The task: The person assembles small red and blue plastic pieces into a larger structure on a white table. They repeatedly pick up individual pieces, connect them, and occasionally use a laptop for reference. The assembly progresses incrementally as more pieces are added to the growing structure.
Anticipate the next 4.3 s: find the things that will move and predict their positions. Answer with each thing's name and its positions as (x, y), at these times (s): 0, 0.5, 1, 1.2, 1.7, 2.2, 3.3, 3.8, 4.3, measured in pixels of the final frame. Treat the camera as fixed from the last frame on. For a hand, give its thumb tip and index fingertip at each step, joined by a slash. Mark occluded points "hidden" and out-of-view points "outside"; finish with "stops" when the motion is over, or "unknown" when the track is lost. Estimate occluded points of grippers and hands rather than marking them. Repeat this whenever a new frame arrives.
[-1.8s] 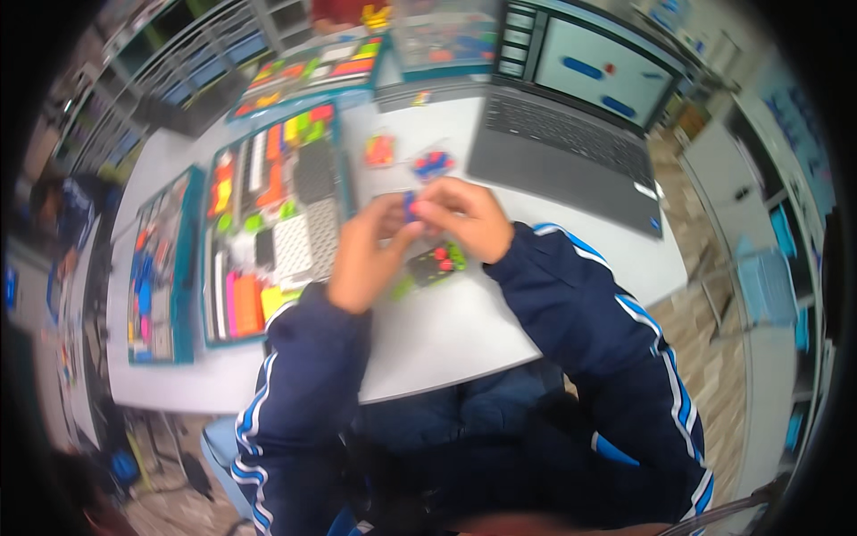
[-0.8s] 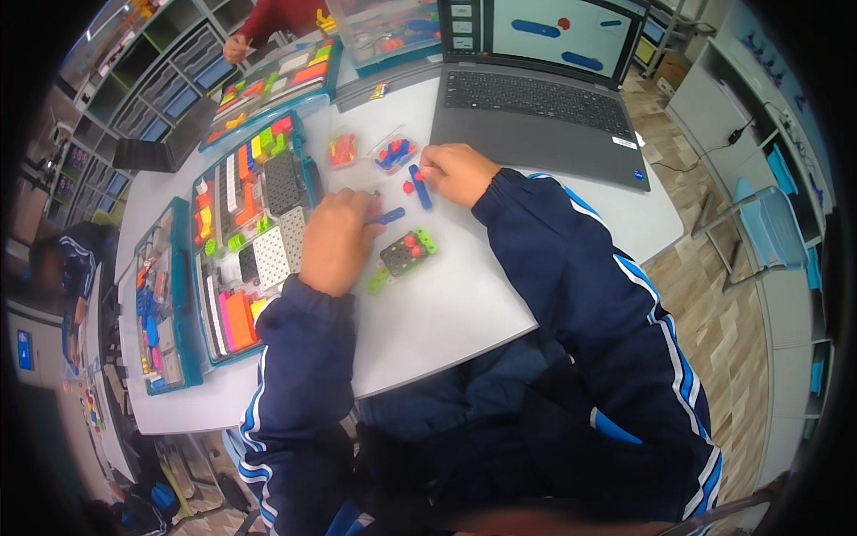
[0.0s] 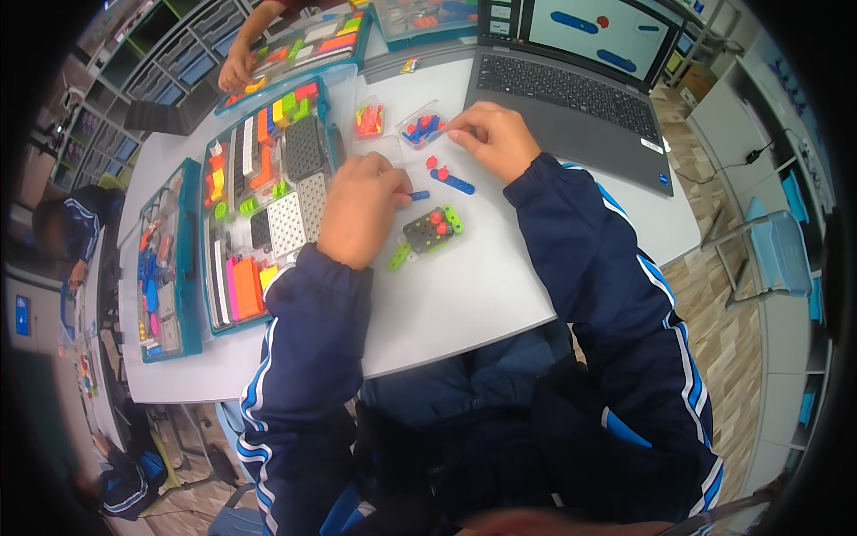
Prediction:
blue flat beam: (416, 196) (416, 196) (425, 189) (415, 168) (393, 156) (404, 155) (402, 164) (408, 167) (409, 166)
small red connector peg: (431, 162) (429, 157) (427, 151) (434, 139) (423, 141) (419, 149) (414, 155) (419, 159) (420, 160)
left hand: (401, 200)/(403, 184) (408, 208)/(406, 194) (408, 192)/(406, 185) (396, 174)/(397, 170) (379, 168)/(385, 152) (405, 177)/(405, 164) stops
right hand: (453, 137)/(449, 128) (435, 166)/(441, 161) (429, 156)/(436, 145) (433, 147)/(432, 134) (430, 149)/(425, 140) (423, 147)/(415, 140) (420, 160)/(416, 148) (424, 164)/(426, 149) (428, 166)/(422, 154)

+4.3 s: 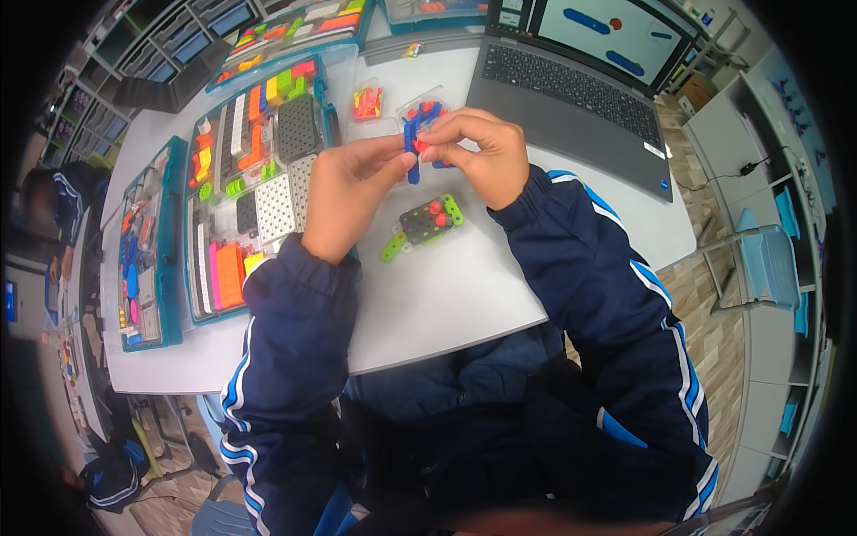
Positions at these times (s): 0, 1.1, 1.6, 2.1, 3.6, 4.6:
small red connector peg: (422, 146) (429, 149) (428, 132) (437, 120) (421, 138) hidden
right hand: (429, 154)/(424, 140) (433, 144)/(428, 134) (437, 136)/(428, 117) (447, 120)/(443, 105) (430, 144)/(419, 124) (444, 152)/(419, 150)

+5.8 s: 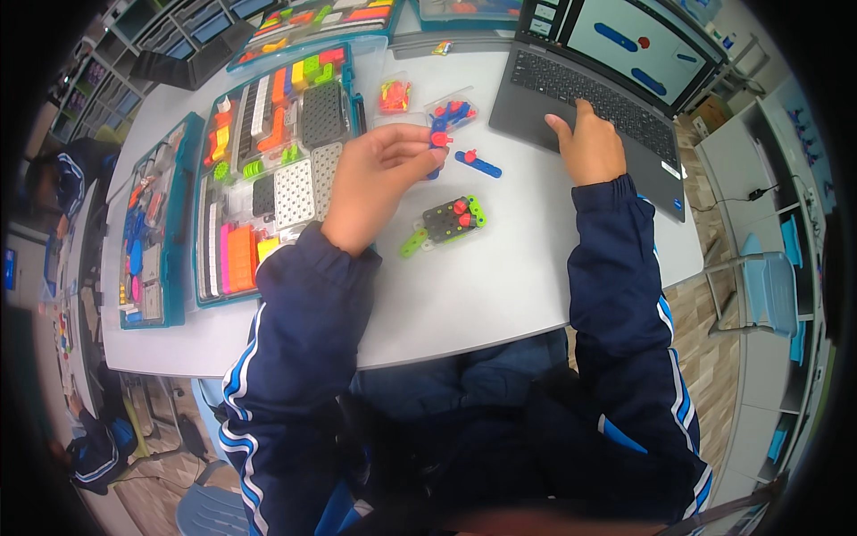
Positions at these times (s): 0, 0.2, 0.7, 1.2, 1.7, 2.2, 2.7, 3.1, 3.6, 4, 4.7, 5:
small red connector peg: (439, 139) (439, 139) (439, 139) (440, 140) (438, 140) (437, 141) (445, 152) (445, 158) stops
left hand: (439, 155)/(438, 141) (438, 155)/(438, 143) (438, 155)/(436, 142) (440, 156)/(437, 143) (434, 154)/(435, 139) (433, 155)/(434, 141) (437, 167)/(435, 149) (437, 171)/(436, 154) stops
right hand: (550, 117)/(579, 113) (550, 118)/(582, 111) (549, 115)/(581, 106) (546, 120)/(578, 113) (544, 117)/(582, 102) (506, 115)/(510, 103) (449, 161)/(454, 157) (446, 165)/(452, 160) (449, 165)/(450, 162) (449, 167)/(448, 158) (447, 173)/(453, 161) (447, 175)/(450, 161)

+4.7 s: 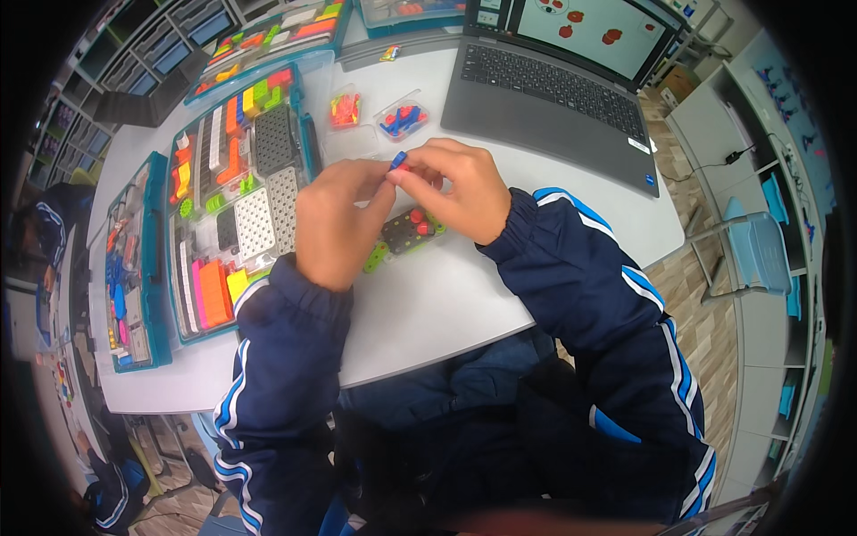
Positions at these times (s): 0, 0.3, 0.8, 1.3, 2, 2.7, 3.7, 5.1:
blue flat beam: (394, 166) (393, 169) (389, 170) (391, 171) (362, 155) (379, 184) (388, 168) (393, 160)
left hand: (387, 183)/(384, 165) (386, 185)/(383, 168) (387, 185)/(384, 170) (390, 189)/(386, 168) (358, 172)/(359, 154) (372, 192)/(369, 180) (386, 184)/(378, 171) (388, 182)/(384, 170)
right hand: (399, 183)/(405, 170) (399, 185)/(401, 170) (398, 184)/(404, 171) (400, 186)/(405, 176) (420, 150)/(419, 149) (431, 140)/(430, 138) (402, 178)/(398, 171) (403, 176)/(403, 170)

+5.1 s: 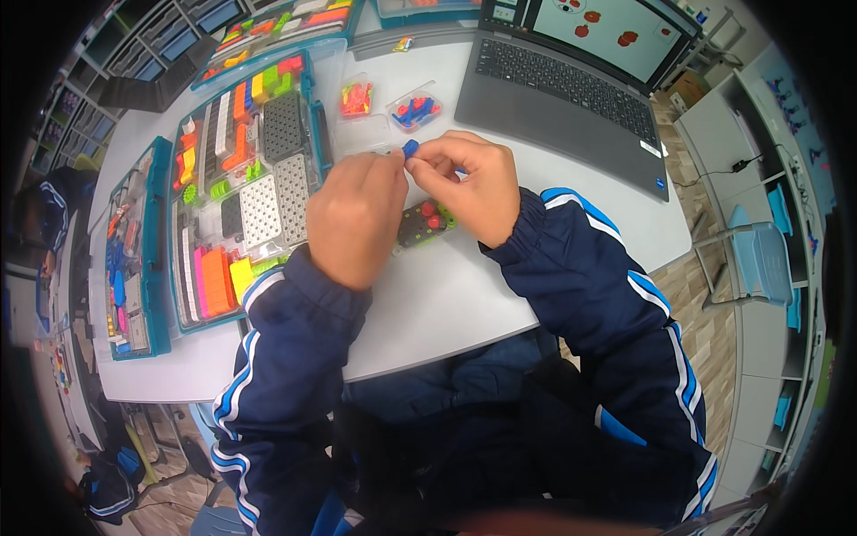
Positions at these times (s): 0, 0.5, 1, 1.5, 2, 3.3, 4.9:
blue flat beam: (408, 150) (392, 154) (393, 187) (404, 190) stops
left hand: (400, 172)/(397, 160) (384, 171)/(379, 156) (380, 194)/(382, 180) (401, 161)/(401, 155) (391, 148)/(396, 134) (407, 153)/(407, 152) (410, 157)/(409, 158)
right hand: (416, 167)/(416, 161) (422, 166)/(422, 160) (418, 169)/(418, 163) (421, 166)/(415, 154) (427, 148)/(422, 136) (428, 146)/(412, 146) (427, 172)/(429, 158)

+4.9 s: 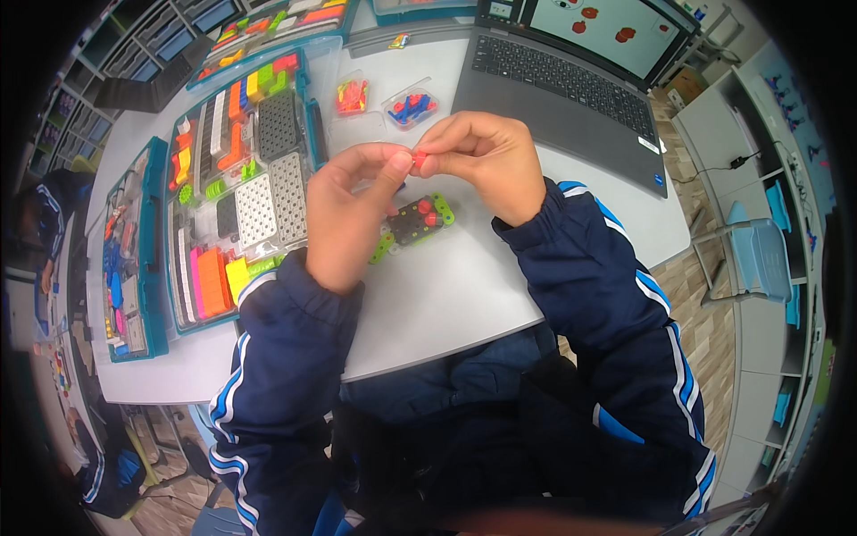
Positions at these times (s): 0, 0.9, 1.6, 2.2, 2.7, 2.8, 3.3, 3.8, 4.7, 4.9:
small red connector peg: (419, 159) (417, 159) (419, 154) (419, 158) (414, 162) (416, 162) (430, 145) (423, 151) (424, 175) (424, 175)
left hand: (405, 155)/(405, 156) (404, 157)/(406, 153) (407, 159)/(404, 151) (407, 162)/(399, 151) (406, 168)/(404, 158) (407, 167)/(401, 155) (420, 183)/(415, 146) (396, 180)/(397, 155) (381, 194)/(380, 177) (382, 191)/(381, 176)
right hand: (423, 169)/(425, 155) (422, 161)/(421, 148) (426, 149)/(420, 145) (423, 152)/(422, 150) (420, 158)/(421, 154) (423, 157)/(424, 154) (441, 135)/(440, 132) (431, 150)/(433, 143) (412, 102)/(420, 92) (413, 102)/(418, 95)

